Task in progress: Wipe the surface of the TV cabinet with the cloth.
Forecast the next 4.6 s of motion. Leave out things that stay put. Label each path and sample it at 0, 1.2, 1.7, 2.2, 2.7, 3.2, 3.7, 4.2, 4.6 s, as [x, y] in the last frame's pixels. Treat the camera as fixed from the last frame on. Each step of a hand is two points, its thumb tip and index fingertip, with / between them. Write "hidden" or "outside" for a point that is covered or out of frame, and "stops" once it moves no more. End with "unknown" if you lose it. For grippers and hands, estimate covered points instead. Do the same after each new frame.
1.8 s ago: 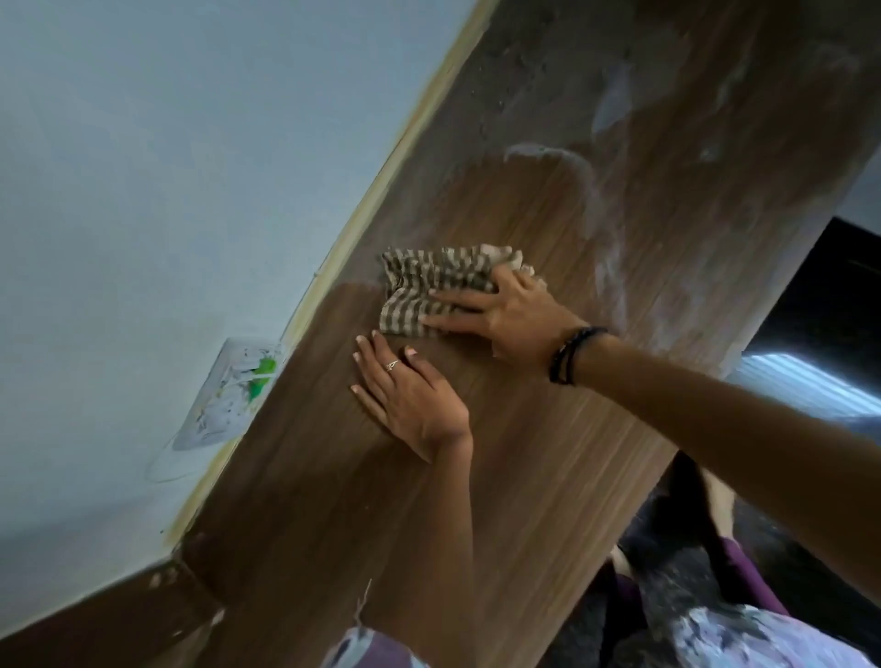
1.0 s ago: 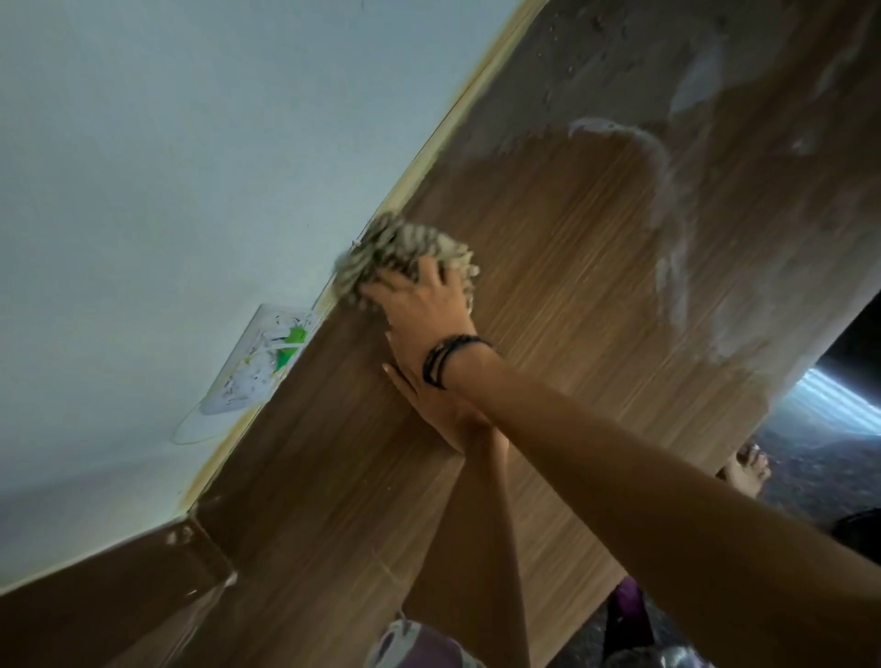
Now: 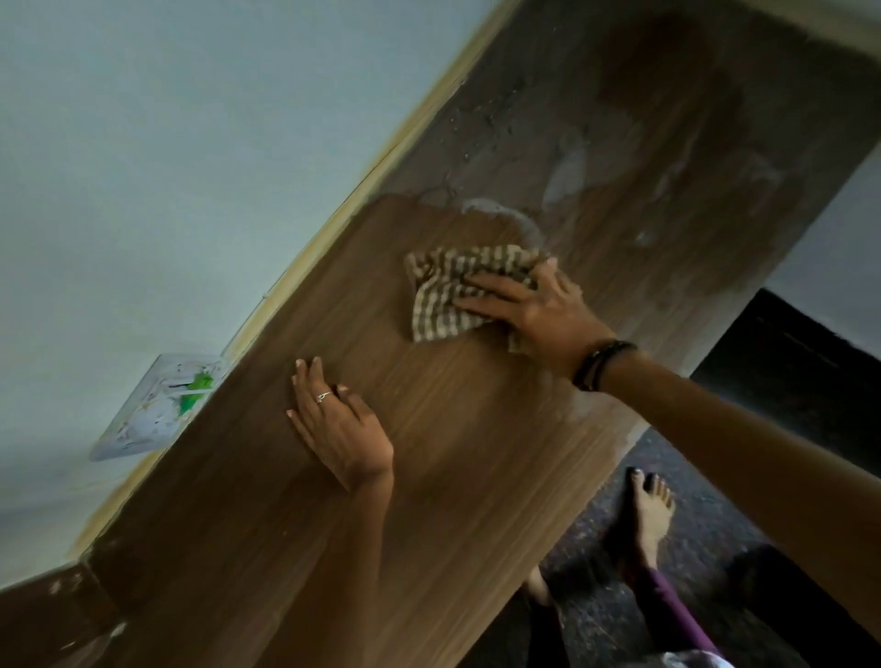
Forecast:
checkered cloth: [471, 282] [624, 328] [550, 229] [454, 171] [445, 137] [509, 213] [613, 294] [721, 199] [783, 98]
left hand: [337, 388]/[316, 360] [449, 264]/[424, 238] [455, 266]/[431, 238] [455, 266]/[427, 245] [442, 267]/[413, 254] [447, 258]/[431, 230] [541, 195]/[527, 169] [573, 167]/[553, 143] [567, 171]/[544, 149]
right hand: [515, 328]/[460, 289] [654, 396]/[618, 339] [590, 296]/[535, 248] [477, 223]/[431, 188] [479, 171]/[430, 150] [543, 269]/[491, 222] [602, 395]/[564, 320] [700, 302]/[689, 220] [781, 169]/[764, 99]

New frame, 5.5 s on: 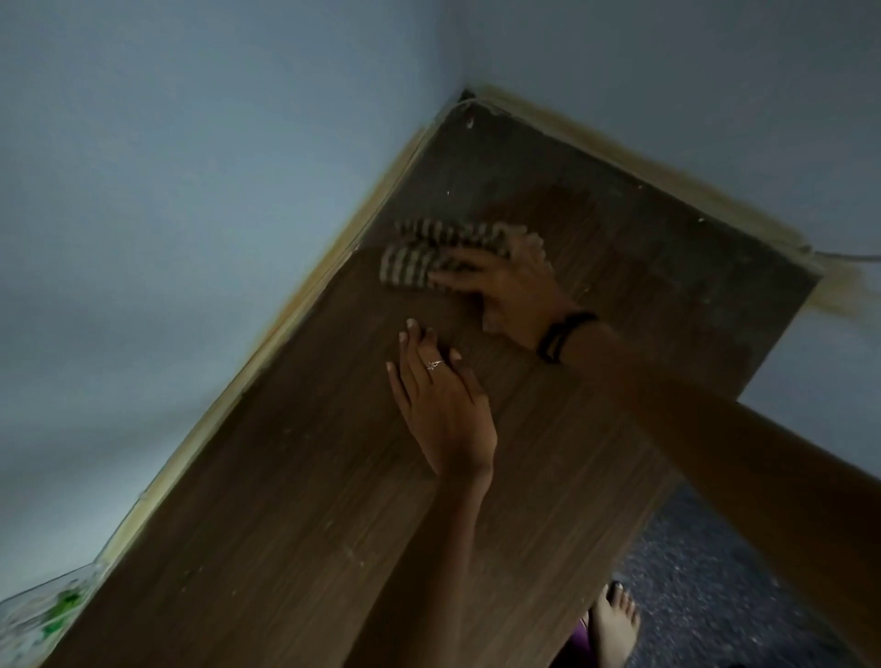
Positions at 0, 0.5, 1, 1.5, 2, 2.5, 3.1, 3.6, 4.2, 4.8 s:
checkered cloth: [447, 251] [401, 203] [441, 134] [476, 120] [466, 113] [743, 263] [746, 271] [374, 341] [479, 379] [426, 608]
left hand: [448, 356]/[428, 332] [406, 294]/[363, 267] [432, 270]/[429, 236] [492, 234]/[460, 208] [461, 240]/[444, 209] [568, 311]/[552, 274] [574, 348]/[561, 314] [375, 462]/[327, 434] [444, 553]/[410, 508] outside/[359, 634]
right hand: [487, 297]/[433, 256] [441, 232]/[394, 212] [475, 187]/[438, 152] [478, 176]/[470, 135] [466, 166]/[451, 132] [722, 343]/[727, 279] [718, 373]/[716, 294] [393, 392]/[335, 359] [515, 434]/[468, 395] outside/[390, 659]

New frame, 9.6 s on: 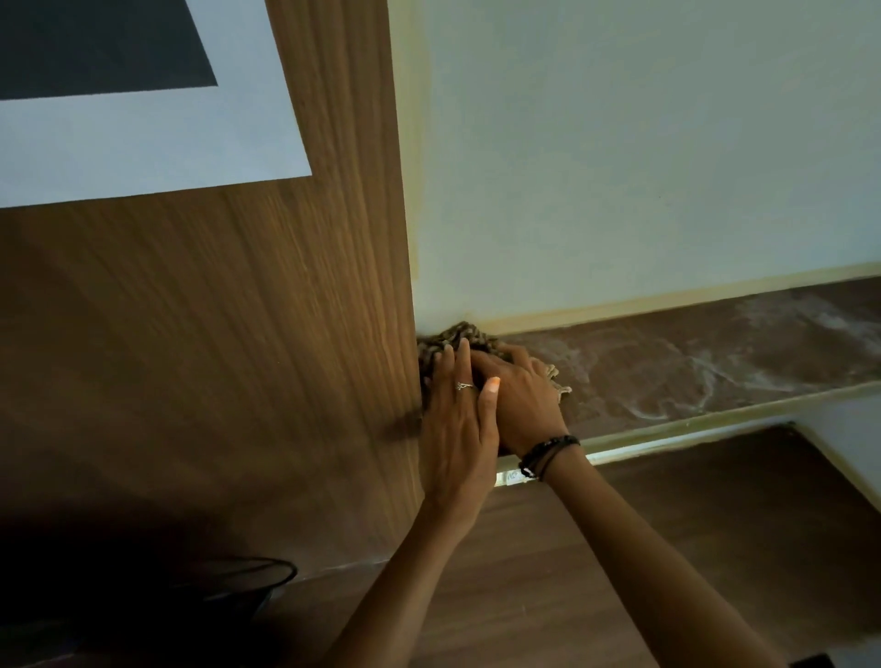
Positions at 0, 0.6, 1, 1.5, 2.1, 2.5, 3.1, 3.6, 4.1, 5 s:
checkered cloth: [479, 347] [515, 344] [505, 366] [537, 381] [599, 358] [648, 352] [604, 331] [671, 330] [795, 323] [837, 307]
left hand: [496, 385]/[459, 335] [492, 376]/[462, 336] [486, 376]/[456, 335] [489, 379]/[465, 355] [559, 365]/[535, 345] [590, 371]/[558, 350] [618, 344]/[574, 307] [612, 353]/[568, 320] [660, 368]/[626, 350] [764, 351]/[734, 343]
right hand: [462, 375]/[458, 348] [524, 350]/[521, 338] [497, 395]/[482, 375] [544, 414]/[525, 388] [613, 380]/[596, 345] [642, 395]/[610, 362] [578, 368]/[547, 336] [659, 369]/[630, 342] [787, 341]/[760, 314] [821, 325]/[790, 308]

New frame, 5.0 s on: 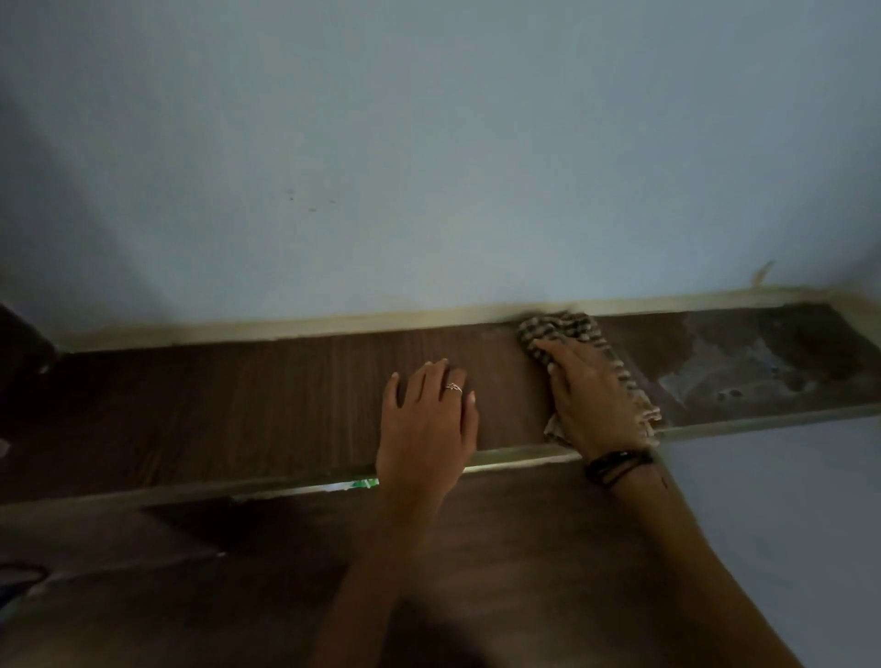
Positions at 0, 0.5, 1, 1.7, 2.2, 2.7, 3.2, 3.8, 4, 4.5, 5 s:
checkered cloth: [578, 347] [580, 333] [612, 332] [658, 332] [653, 353] [712, 361] [774, 343] [717, 323] [752, 322] [736, 331] [805, 326]
left hand: [464, 393]/[457, 378] [460, 392]/[451, 379] [460, 394]/[447, 378] [589, 360]/[581, 348] [597, 364]/[586, 346] [594, 364]/[585, 347] [661, 348]/[650, 348] [705, 354]/[673, 348] [698, 357]/[674, 349] [704, 346]/[674, 322] [771, 349]/[740, 327]
right hand: [556, 366]/[538, 343] [577, 347]/[563, 321] [615, 342]/[601, 319] [647, 362]/[633, 335] [657, 387]/[629, 360] [731, 390]/[699, 363] [784, 367]/[753, 341] [717, 350]/[683, 337] [741, 331]/[722, 317] [746, 356]/[717, 328] [811, 344]/[784, 318]

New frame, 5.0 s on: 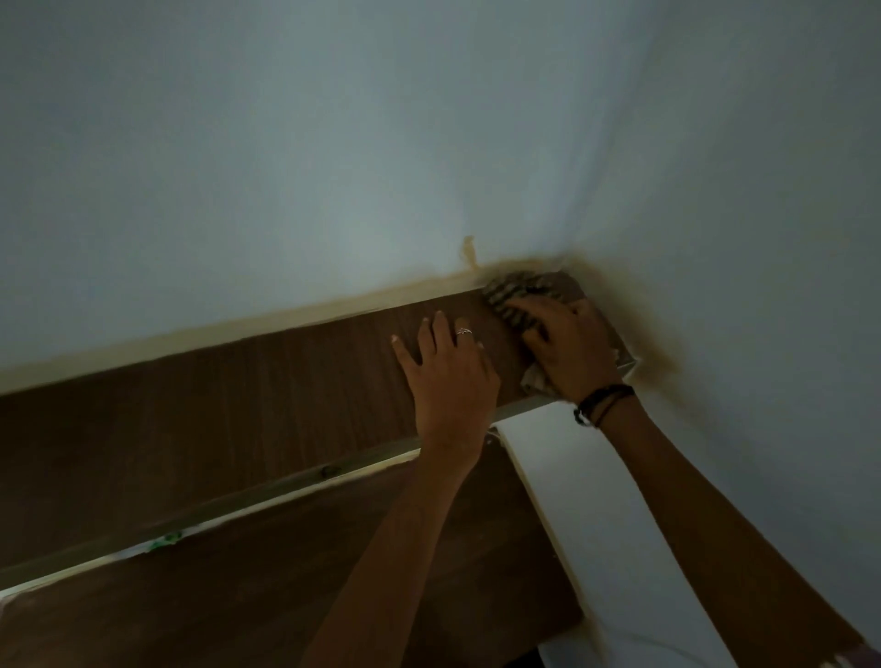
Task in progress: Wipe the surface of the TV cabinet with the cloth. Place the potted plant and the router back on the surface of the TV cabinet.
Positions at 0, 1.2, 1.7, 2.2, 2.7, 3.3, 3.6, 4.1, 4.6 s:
checkered cloth: [526, 303] [570, 302] [596, 357] outside hidden hidden hidden hidden hidden
left hand: [475, 339]/[457, 315] [470, 349]/[453, 337] [470, 353]/[472, 339] outside/[521, 660] outside outside outside outside outside
right hand: [528, 323]/[511, 296] [544, 290]/[558, 270] [585, 358]/[590, 341] outside unknown

